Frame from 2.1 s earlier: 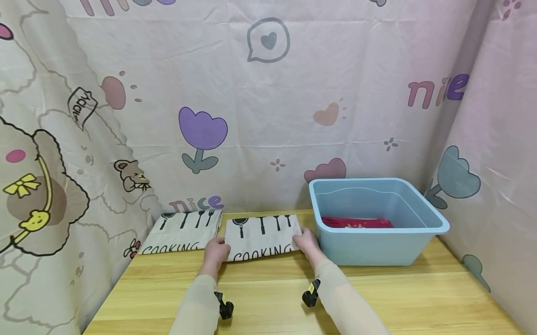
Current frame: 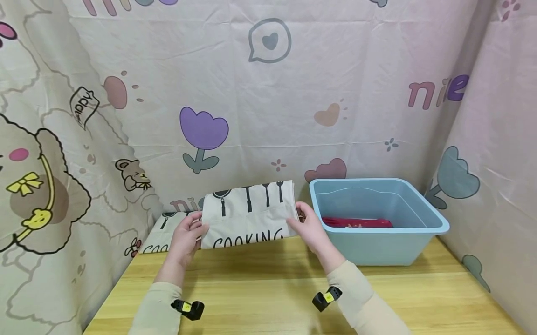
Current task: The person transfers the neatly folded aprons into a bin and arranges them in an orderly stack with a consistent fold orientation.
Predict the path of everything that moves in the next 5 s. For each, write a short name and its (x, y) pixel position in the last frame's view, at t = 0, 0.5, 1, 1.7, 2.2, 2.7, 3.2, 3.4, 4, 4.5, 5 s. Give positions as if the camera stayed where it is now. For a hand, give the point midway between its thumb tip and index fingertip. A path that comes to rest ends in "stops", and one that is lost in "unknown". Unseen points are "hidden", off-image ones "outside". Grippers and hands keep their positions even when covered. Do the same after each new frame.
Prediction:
folded white cooking-print apron: (249, 215) (263, 208) (287, 201) (336, 194) (359, 194) (370, 194) (376, 193) (376, 200) (360, 220) stops
left hand: (199, 220) (209, 210) (232, 202) (283, 196) (307, 193) (318, 191) (324, 189) (323, 192) (313, 199) (307, 211) (300, 220)
right hand: (283, 215) (303, 209) (331, 202) (383, 193) (405, 193) (412, 194) (419, 196) (422, 198) (407, 200) (388, 203) (366, 209)

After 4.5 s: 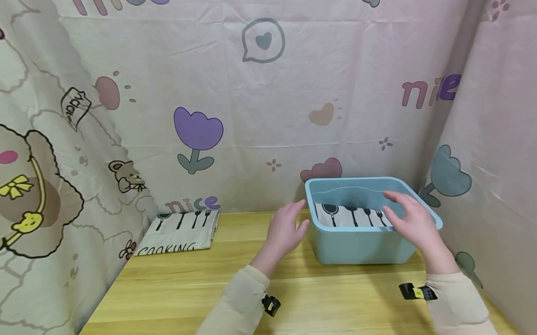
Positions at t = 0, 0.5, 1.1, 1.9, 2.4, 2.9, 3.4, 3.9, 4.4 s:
folded white cooking-print apron: (179, 232) (179, 232) (179, 232) (179, 232) (179, 232) (179, 232) (175, 234) (178, 237) (186, 245)
left hand: (302, 211) (295, 220) (277, 229) (245, 235) (220, 242) (206, 244) (193, 253) (199, 258) (211, 264)
right hand: (382, 202) (360, 208) (333, 216) (297, 228) (275, 245) (266, 250) (269, 248) (266, 245) (263, 242)

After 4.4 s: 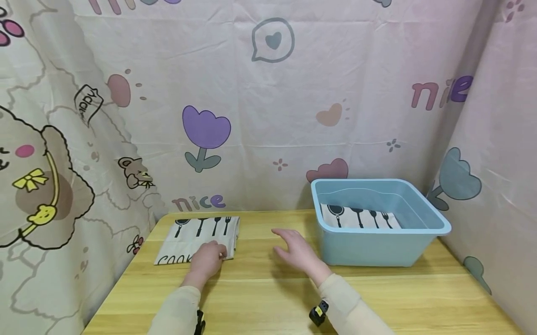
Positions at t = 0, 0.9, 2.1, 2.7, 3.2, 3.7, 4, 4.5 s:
folded white cooking-print apron: (199, 239) (233, 257) (239, 259) (238, 260) (239, 260) (240, 259) (243, 261) (245, 263)
left hand: (216, 261) (258, 281) (228, 250) (200, 247) (193, 247) (191, 249) (195, 252) (201, 256)
right hand: (268, 241) (274, 241) (275, 243) (274, 243) (273, 244) (273, 245) (274, 247) (276, 249)

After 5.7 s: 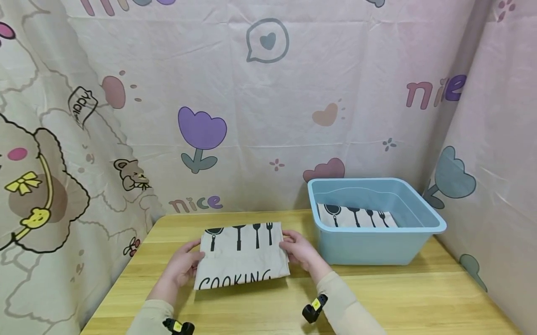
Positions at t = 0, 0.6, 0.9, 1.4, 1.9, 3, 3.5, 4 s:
folded white cooking-print apron: (242, 255) (240, 240) (243, 230) (269, 215) (307, 209) (355, 203) (367, 198) (368, 196)
left hand: (196, 249) (189, 232) (191, 221) (214, 205) (251, 196) (303, 190) (313, 185) (318, 184)
right hand: (274, 240) (274, 219) (282, 209) (310, 193) (348, 189) (394, 185) (404, 184) (405, 182)

